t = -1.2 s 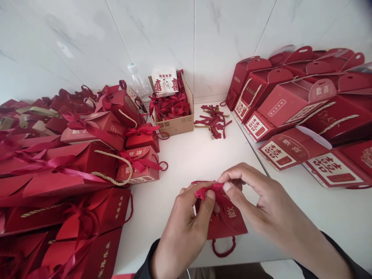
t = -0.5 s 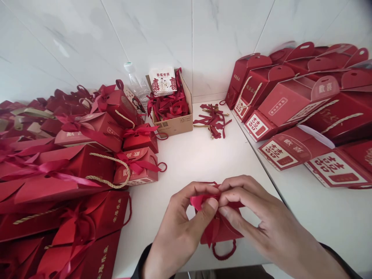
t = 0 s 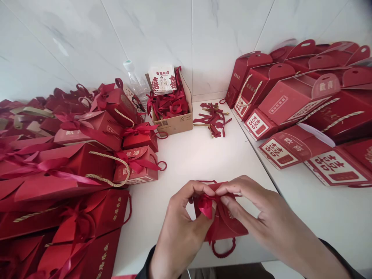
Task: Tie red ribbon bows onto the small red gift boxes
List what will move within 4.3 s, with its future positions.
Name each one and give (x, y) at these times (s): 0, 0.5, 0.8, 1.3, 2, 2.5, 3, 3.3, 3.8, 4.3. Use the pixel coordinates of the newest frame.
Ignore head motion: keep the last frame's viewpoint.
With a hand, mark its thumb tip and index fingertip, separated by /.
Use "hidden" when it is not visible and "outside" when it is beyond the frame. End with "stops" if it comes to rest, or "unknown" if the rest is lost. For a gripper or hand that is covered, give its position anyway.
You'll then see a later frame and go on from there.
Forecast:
left hand: (213, 205)/(217, 199) (211, 202)/(217, 193) (208, 203)/(218, 193) (202, 206)/(217, 199) (199, 206)/(211, 202) (202, 204)/(209, 203) (191, 211)/(197, 215) (194, 210)/(196, 220) (190, 213)/(191, 225) (188, 223)/(190, 208)
right hand: (228, 195)/(217, 196) (224, 191)/(216, 189) (221, 196)/(217, 201) (220, 199)/(223, 209) (218, 200)/(220, 208) (223, 189)/(222, 197) (232, 186)/(235, 194) (231, 184)/(235, 198) (234, 186)/(236, 195) (237, 187)/(232, 180)

